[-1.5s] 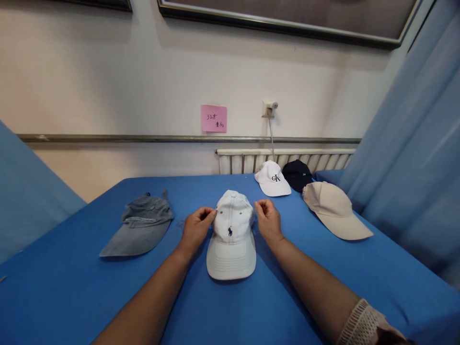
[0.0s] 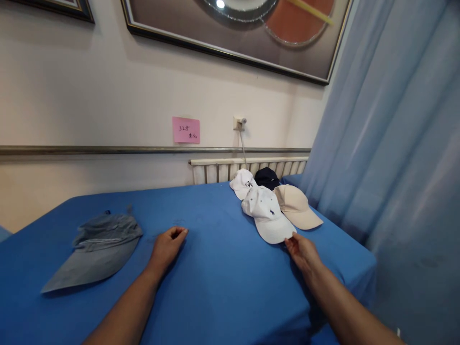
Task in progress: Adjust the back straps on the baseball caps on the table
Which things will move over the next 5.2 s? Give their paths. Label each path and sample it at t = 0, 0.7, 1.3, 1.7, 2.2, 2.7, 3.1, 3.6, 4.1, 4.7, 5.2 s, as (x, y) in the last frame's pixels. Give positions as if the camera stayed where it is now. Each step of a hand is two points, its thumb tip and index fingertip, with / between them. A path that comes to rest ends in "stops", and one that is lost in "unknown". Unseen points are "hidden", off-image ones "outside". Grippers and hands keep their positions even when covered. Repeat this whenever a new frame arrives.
gray denim baseball cap: (98, 251) (98, 251) (98, 251) (90, 255) (104, 250) (189, 232) (179, 228) (189, 234) (200, 239) (199, 236) (202, 235)
left hand: (189, 230)/(187, 234) (190, 231)/(188, 236) (191, 238)/(192, 241) (143, 237)/(133, 229) (143, 244)/(145, 241) (189, 255)/(195, 259) (161, 242)/(167, 235) (192, 235)/(196, 243) (200, 234)/(198, 237) (208, 252)/(214, 249) (194, 231)/(193, 236)
right hand: (289, 231)/(290, 231) (295, 234)/(296, 233) (301, 245)/(300, 243) (238, 254)/(238, 246) (218, 246)/(214, 244) (229, 226)/(226, 224) (232, 225)/(230, 223) (228, 227)/(225, 225) (213, 244)/(207, 239) (224, 224)/(222, 233) (223, 227)/(219, 225)

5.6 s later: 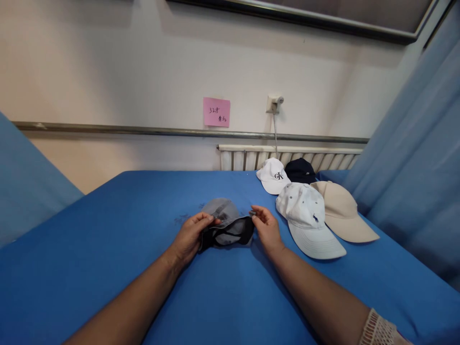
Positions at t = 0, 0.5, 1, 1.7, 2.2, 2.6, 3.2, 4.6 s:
left hand: (216, 218)/(213, 222) (218, 220)/(213, 223) (222, 226)/(220, 219) (226, 227)/(224, 223) (228, 229)/(226, 224) (227, 228)/(225, 223) (224, 227)/(221, 222) (231, 231)/(230, 241)
right hand: (252, 216)/(251, 209) (250, 213)/(257, 217) (240, 236)/(241, 228) (226, 261)/(226, 251) (227, 270)/(226, 259) (228, 266)/(227, 260) (231, 246)/(237, 241) (239, 231)/(241, 220)

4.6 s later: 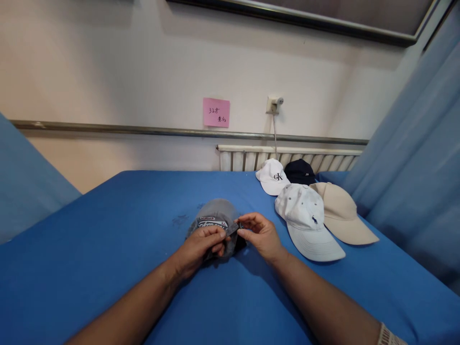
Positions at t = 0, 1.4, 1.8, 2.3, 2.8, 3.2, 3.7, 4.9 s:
left hand: (229, 233)/(228, 243) (232, 236)/(226, 244) (234, 240)/(236, 225) (234, 243)/(236, 231) (231, 241)/(233, 235) (232, 242)/(234, 239) (233, 243)/(234, 242) (226, 231)/(229, 231)
right hand: (237, 232)/(239, 222) (232, 243)/(230, 224) (236, 240)/(232, 219) (236, 243)/(228, 220) (235, 237)/(236, 235) (237, 232)/(239, 239) (237, 230)/(239, 238) (230, 244)/(231, 233)

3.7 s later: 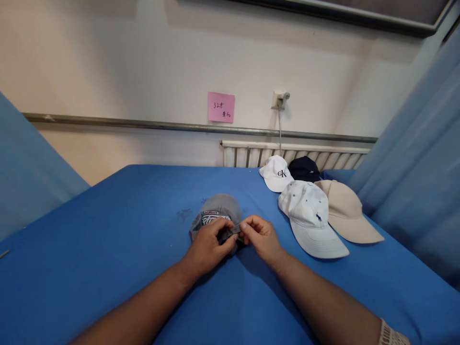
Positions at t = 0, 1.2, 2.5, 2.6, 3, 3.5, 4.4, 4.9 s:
left hand: (236, 236)/(237, 235) (230, 225)/(233, 225) (224, 221)/(226, 223) (224, 222)/(225, 223) (224, 220)/(226, 223) (226, 221)/(228, 223) (229, 223)/(225, 227) (228, 224)/(225, 227)
right hand: (240, 224)/(242, 232) (233, 238)/(234, 227) stops

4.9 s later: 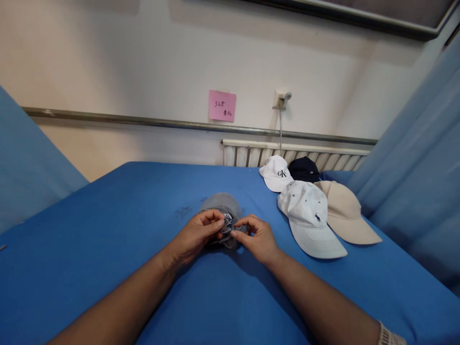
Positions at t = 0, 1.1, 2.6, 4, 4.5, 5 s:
left hand: (227, 222)/(223, 225) (229, 237)/(222, 241) (231, 233)/(231, 225) (232, 237)/(238, 227) (231, 234)/(235, 219) (230, 234)/(230, 218)
right hand: (232, 233)/(234, 229) (228, 240)/(228, 232) (233, 235)/(234, 227) (244, 224)/(241, 215) (238, 237)/(236, 231) (238, 229)/(239, 234)

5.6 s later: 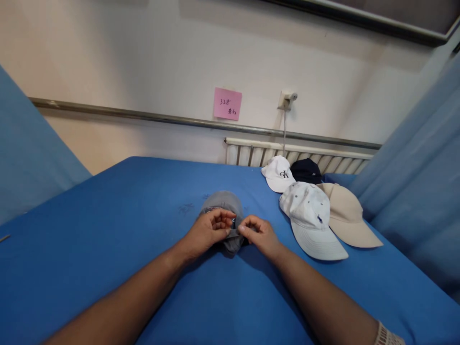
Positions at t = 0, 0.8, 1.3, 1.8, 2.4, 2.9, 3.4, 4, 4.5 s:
left hand: (232, 233)/(235, 218) (231, 232)/(233, 219) (228, 224)/(230, 215) (234, 237)/(238, 229) (226, 244)/(234, 219) (207, 215)/(214, 204) (212, 216)/(215, 205) (217, 224)/(223, 216) (228, 246)/(233, 233)
right hand: (239, 227)/(242, 232) (243, 220)/(242, 231) (249, 213)/(243, 224) (248, 216)/(244, 223) (246, 226)/(248, 215) (252, 233)/(242, 216) (245, 230)/(242, 214) (246, 223)/(245, 227) (251, 216)/(252, 226)

